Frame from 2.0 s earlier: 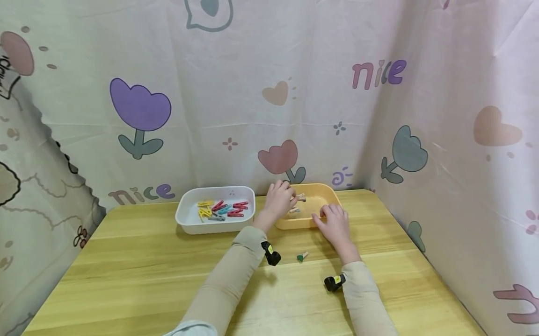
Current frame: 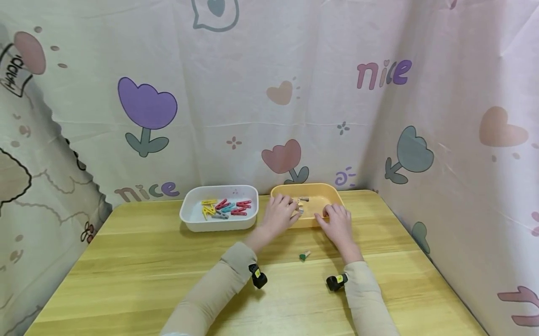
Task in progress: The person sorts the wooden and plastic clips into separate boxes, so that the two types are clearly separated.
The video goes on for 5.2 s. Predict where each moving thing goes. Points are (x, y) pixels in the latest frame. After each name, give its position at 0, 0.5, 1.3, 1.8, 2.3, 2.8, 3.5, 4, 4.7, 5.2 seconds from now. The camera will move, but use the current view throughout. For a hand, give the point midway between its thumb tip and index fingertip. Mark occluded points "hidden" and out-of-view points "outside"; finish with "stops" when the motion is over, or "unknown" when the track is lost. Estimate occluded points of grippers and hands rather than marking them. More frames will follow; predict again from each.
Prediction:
wooden clip with green decoration: (305, 256) (305, 256) (305, 256) (305, 255) (305, 255) (303, 249) (301, 232) (302, 218) (303, 202) (304, 198)
left hand: (293, 213) (296, 225) (301, 252) (302, 260) (301, 260) (299, 253) (296, 235) (297, 221) (297, 205) (299, 201)

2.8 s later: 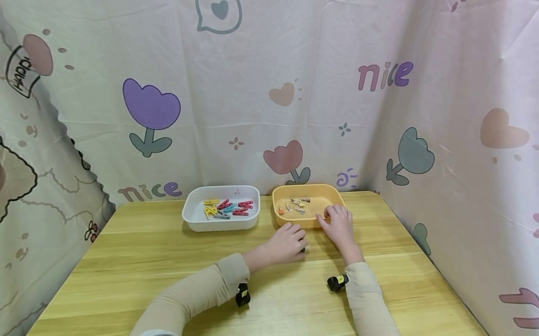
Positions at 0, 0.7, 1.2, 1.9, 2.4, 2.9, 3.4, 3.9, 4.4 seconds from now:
wooden clip with green decoration: (304, 249) (302, 232) (304, 219) (304, 203) (305, 199) (306, 197) (309, 212) stops
left hand: (300, 253) (297, 235) (298, 221) (298, 205) (300, 201) (302, 200) (303, 198) (299, 198) (294, 197)

